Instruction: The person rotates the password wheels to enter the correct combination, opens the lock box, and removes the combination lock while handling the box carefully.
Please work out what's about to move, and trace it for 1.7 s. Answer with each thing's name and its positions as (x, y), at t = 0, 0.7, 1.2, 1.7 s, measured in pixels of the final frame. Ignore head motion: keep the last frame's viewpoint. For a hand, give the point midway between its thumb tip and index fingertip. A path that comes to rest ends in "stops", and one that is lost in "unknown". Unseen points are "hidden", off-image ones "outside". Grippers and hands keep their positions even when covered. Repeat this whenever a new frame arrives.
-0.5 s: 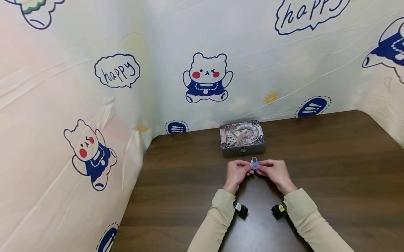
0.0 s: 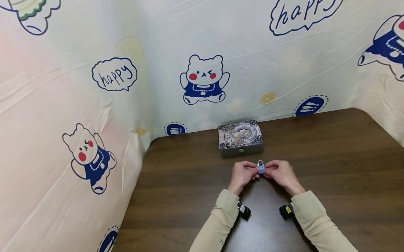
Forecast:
small blue combination padlock: (261, 168) (269, 169) (271, 169) (272, 169)
left hand: (254, 168) (260, 170) stops
right hand: (258, 169) (266, 171) (270, 171) (270, 171)

